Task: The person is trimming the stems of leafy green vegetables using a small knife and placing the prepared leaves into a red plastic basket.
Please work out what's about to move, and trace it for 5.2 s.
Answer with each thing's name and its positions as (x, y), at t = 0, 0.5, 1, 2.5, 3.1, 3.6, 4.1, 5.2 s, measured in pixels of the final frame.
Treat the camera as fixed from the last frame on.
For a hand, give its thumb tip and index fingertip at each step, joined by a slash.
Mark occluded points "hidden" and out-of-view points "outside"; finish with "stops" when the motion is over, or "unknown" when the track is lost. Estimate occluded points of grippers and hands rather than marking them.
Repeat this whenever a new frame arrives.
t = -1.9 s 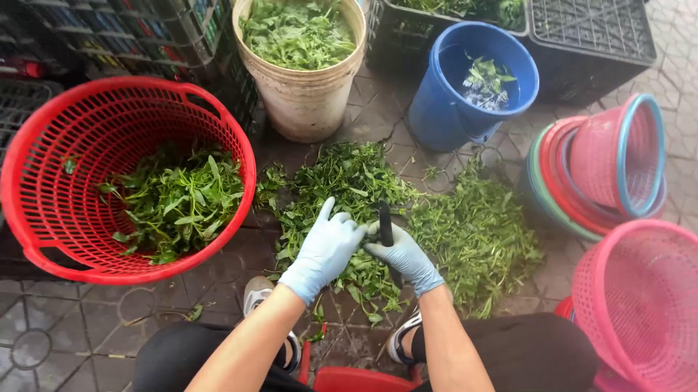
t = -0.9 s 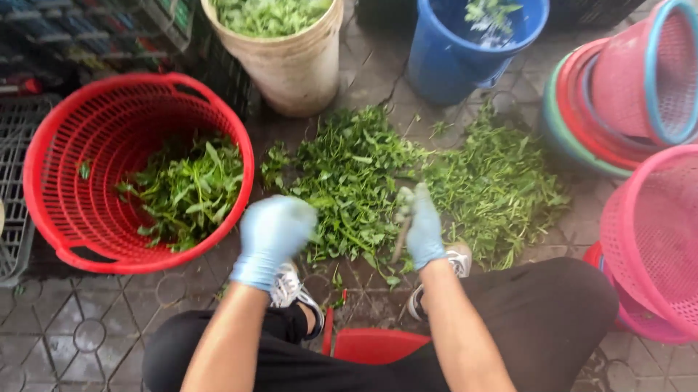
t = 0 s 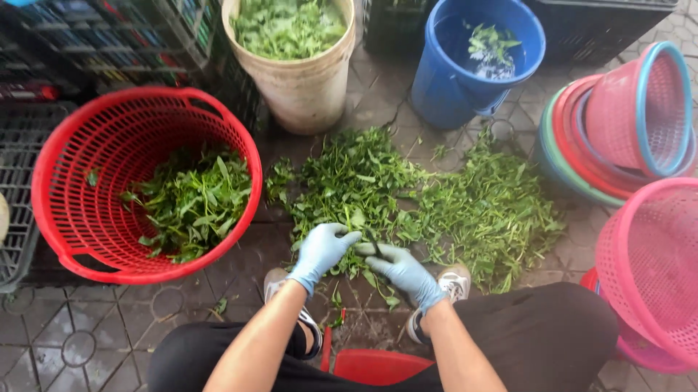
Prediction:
small black-handled knife: (377, 250) (384, 284) (392, 271) (410, 266) (324, 238) (370, 251) (376, 254) (432, 252)
leafy green sprig: (354, 223) (360, 239) (280, 230) hidden hidden hidden hidden hidden
leafy green sprig: hidden hidden hidden (260, 208) (135, 171) hidden hidden hidden
leafy green sprig: hidden hidden hidden hidden hidden (341, 233) (364, 225) (252, 190)
left hand: (361, 236)/(350, 237) (356, 244)/(355, 247) (258, 216)/(239, 223) (271, 222)/(261, 208) (173, 218)/(145, 208) (232, 200)/(225, 191) (359, 229)/(352, 227) (252, 199)/(251, 193)
right hand: (360, 256)/(355, 246) (364, 233)/(368, 226) (389, 234)/(386, 236) (429, 225)/(419, 233) (314, 237)/(315, 240) (357, 224)/(350, 224) (359, 260)/(355, 255) (465, 217)/(451, 221)

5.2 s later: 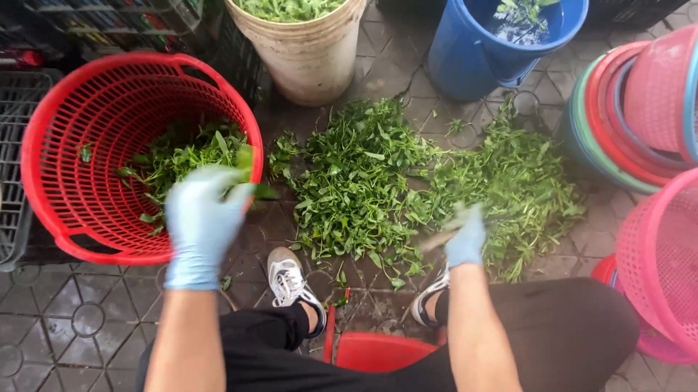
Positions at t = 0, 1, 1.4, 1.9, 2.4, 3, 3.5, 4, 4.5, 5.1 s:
small black-handled knife: (441, 237) (392, 211) (404, 244) (400, 253) (391, 234) (396, 252) (373, 246) (402, 222) (401, 227) (400, 232)
leafy green sprig: hidden (354, 205) (372, 214) (223, 170) hidden hidden hidden hidden hidden hidden
leafy green sprig: hidden hidden hidden hidden (357, 221) (374, 216) (346, 208) (215, 156) hidden hidden
left hand: (248, 185)/(247, 178) (340, 221)/(340, 213) (366, 214)/(366, 212) (245, 187)/(221, 182) (339, 205)/(332, 209) (372, 223)/(373, 228) (344, 192)/(346, 191) (243, 172)/(214, 164) (293, 226)/(285, 194) (351, 223)/(352, 211)
right hand: (479, 203)/(463, 205) (373, 213)/(375, 208) (410, 205)/(383, 204) (407, 206)/(403, 211) (374, 214)/(366, 213) (385, 212)/(381, 196) (354, 235)/(357, 237) (378, 223)/(381, 215) (361, 221)/(361, 215) (382, 204)/(383, 200)

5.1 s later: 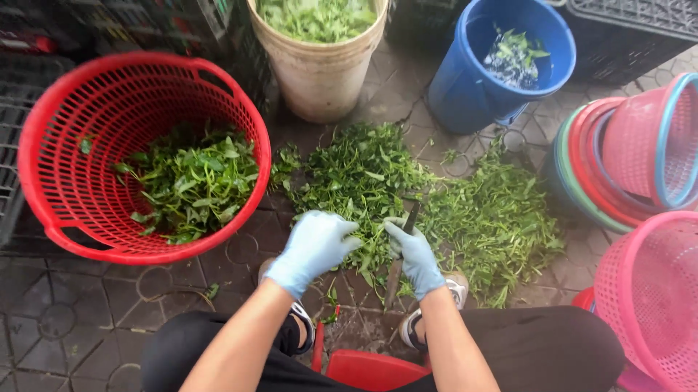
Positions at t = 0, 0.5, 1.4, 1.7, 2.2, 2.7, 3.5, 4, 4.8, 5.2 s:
small black-handled knife: (400, 253) (410, 249) (400, 274) (426, 262) (412, 246) (407, 255) (396, 276) (418, 250) (396, 258) (396, 262)
leafy green sprig: (371, 234) (382, 231) (384, 230) (254, 186) hidden hidden hidden hidden hidden hidden
leafy green sprig: hidden hidden hidden hidden hidden (360, 221) (354, 221) (337, 212) hidden hidden
leafy green sprig: hidden hidden hidden hidden hidden hidden hidden hidden (358, 241) (373, 238)
left hand: (357, 239)/(358, 227) (377, 238)/(378, 237) (382, 241)/(376, 244) (265, 198)/(242, 189) (288, 247)/(269, 209) (326, 237)/(325, 212) (346, 231)/(340, 232) (324, 222)/(318, 230) (331, 219)/(329, 213) (370, 241)/(370, 243)
right hand: (385, 224)/(386, 220) (396, 222)/(394, 220) (394, 227)/(394, 215) (464, 229)/(447, 231) (389, 229)/(380, 227) (390, 230)/(390, 223) (390, 232)/(379, 223) (452, 205)/(438, 215) (375, 235)/(378, 233) (409, 227)/(382, 227)

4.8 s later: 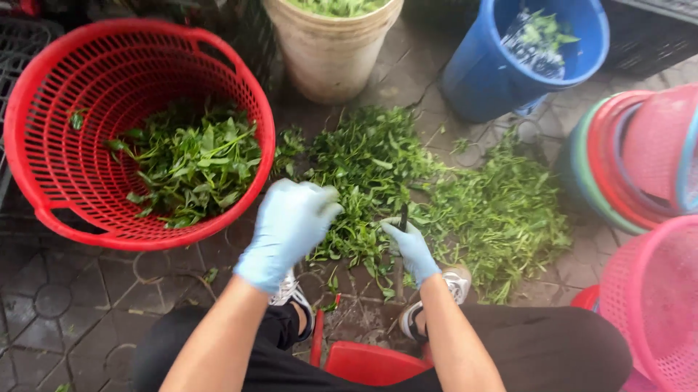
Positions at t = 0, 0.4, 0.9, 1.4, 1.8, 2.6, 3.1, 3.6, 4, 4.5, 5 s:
small black-handled knife: (401, 248) (402, 253) (400, 255) (391, 269) (417, 263) (355, 165) (399, 255) (406, 240) (425, 258) (402, 256) (383, 259)
leafy green sprig: (362, 229) (380, 228) (379, 226) (382, 228) (301, 192) hidden hidden hidden hidden hidden hidden
leafy green sprig: hidden hidden hidden hidden hidden hidden hidden (364, 231) (380, 210) (279, 179) hidden
left hand: (338, 208)/(336, 202) (376, 231)/(375, 233) (375, 234)/(374, 229) (376, 236)/(375, 235) (301, 202)/(302, 195) (347, 274)/(344, 249) (331, 256)/(336, 239) (338, 228)/(338, 219) (373, 219)/(371, 215) (280, 193)/(257, 187) (289, 205)/(273, 177)
right hand: (381, 223)/(383, 222) (419, 219)/(389, 217) (389, 233)/(390, 212) (391, 225)/(398, 209) (442, 221)/(437, 226) (317, 164)/(332, 157) (351, 245)/(354, 243) (385, 234)/(379, 228) (459, 216)/(412, 205) (426, 206)/(414, 213) (323, 263)/(323, 258)

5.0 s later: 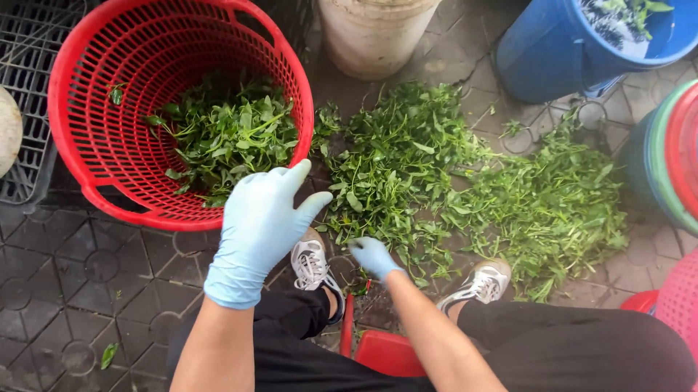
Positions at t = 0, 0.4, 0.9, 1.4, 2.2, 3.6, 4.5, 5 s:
small black-handled knife: (413, 250) (397, 251) (418, 254) (439, 256) (405, 272) (418, 273) (424, 235) (439, 267)
left hand: (323, 199)/(307, 167) (354, 222)/(341, 186) (341, 214)/(321, 176) (380, 215)/(364, 179) (366, 225)/(360, 191) (323, 180)/(305, 168) (378, 226)/(371, 223) (397, 217)/(391, 215)
right hand: (349, 249)/(349, 243) (362, 230)/(360, 221) (401, 192)/(419, 182) (426, 223)/(436, 212) (382, 235)/(385, 235) (415, 224)/(418, 224) (403, 230)/(402, 226) (455, 221)/(425, 209)

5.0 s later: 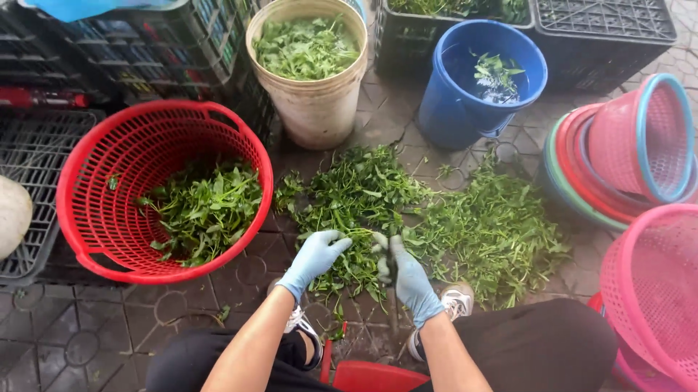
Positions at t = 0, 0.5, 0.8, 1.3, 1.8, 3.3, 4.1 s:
small black-handled knife: (393, 281) (422, 270) (385, 297) (390, 279) (396, 256) (380, 280) (344, 259)
leafy green sprig: (358, 240) (331, 242) hidden hidden hidden hidden hidden
leafy green sprig: hidden hidden hidden hidden (362, 231) (268, 246) hidden
bunch of leafy greens: hidden hidden hidden (334, 223) (334, 223) (334, 223) (314, 209)
left hand: (350, 243)/(348, 244) (332, 248)/(332, 238) (228, 205)/(196, 179) (293, 235)/(281, 208) (371, 241)/(368, 252) (264, 253)/(254, 260) (287, 251)/(278, 220)
right hand: (396, 236)/(374, 234) (467, 239)/(447, 248) (379, 255)/(383, 254) (366, 245)/(365, 247) (372, 251)/(379, 244) (364, 261)/(373, 248) (328, 219)/(335, 223)

